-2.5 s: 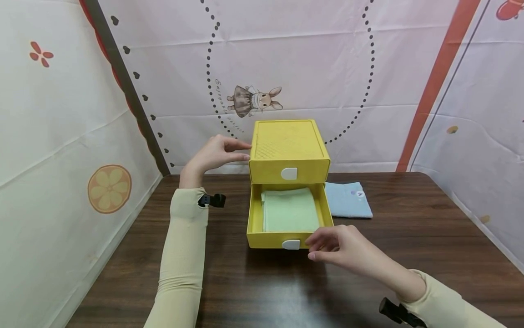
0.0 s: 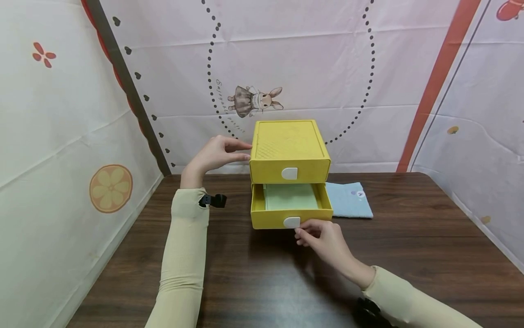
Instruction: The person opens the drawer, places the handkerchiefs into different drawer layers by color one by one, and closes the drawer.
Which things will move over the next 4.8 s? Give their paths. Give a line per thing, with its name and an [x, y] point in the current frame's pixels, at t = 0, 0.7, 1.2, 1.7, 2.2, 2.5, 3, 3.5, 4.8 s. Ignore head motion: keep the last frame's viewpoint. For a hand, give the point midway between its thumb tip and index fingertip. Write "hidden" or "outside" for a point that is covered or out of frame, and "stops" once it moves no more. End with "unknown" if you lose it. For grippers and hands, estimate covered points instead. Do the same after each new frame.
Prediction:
yellow drawer with white handle: [289, 217] [287, 203] [287, 198] [288, 194] stops
yellow drawer with white handle: hidden hidden [285, 212] [285, 212] [285, 212] [285, 212] [285, 212] [286, 212] [287, 225]
right hand: [292, 233] [291, 217] [289, 210] [289, 205] [289, 203] [292, 206] [293, 216] [289, 221] [290, 239]

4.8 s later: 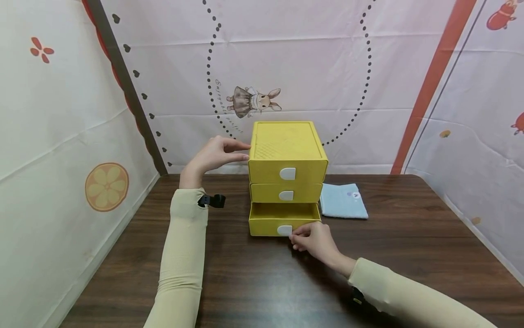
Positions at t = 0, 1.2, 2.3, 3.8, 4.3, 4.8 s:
yellow drawer with white handle: [285, 224] [286, 242] stops
right hand: [288, 239] [291, 265] [291, 271] [325, 267] [344, 239] [356, 217]

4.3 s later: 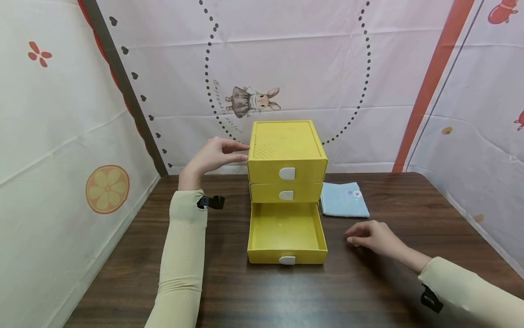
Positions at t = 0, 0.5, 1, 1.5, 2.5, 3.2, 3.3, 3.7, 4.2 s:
right hand: [344, 238] [356, 216] [358, 203] [355, 199] [351, 198] [352, 194] [352, 193] [356, 189] [361, 188]

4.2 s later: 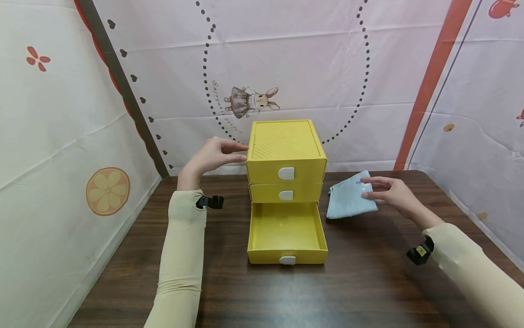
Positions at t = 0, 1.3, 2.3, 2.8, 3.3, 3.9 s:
folded light blue handkerchief: [351, 197] [357, 210] [329, 217] [320, 217] [309, 219] [300, 223]
right hand: [361, 187] [370, 198] [340, 204] [328, 205] [315, 208] [303, 214]

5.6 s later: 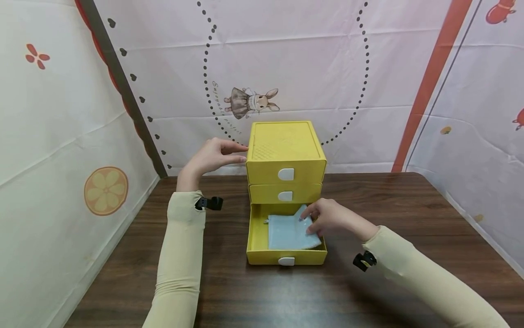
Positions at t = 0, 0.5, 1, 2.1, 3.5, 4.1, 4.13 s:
folded light blue handkerchief: [292, 231] [287, 229] [282, 230] [278, 225] stops
right hand: [301, 228] [297, 226] [294, 227] [295, 225] [300, 236] [301, 256] [301, 258]

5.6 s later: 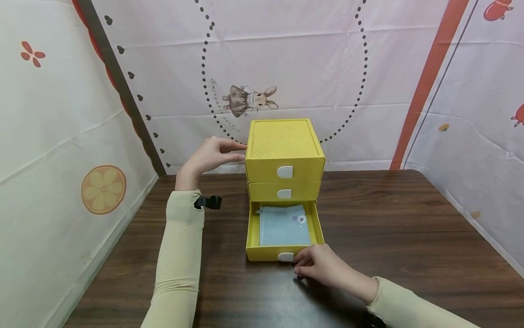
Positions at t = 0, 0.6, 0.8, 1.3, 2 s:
yellow drawer with white handle: [285, 250] [284, 239] [285, 234] [284, 224] [283, 215]
right hand: [291, 269] [289, 254] [288, 251] [287, 238] [285, 227]

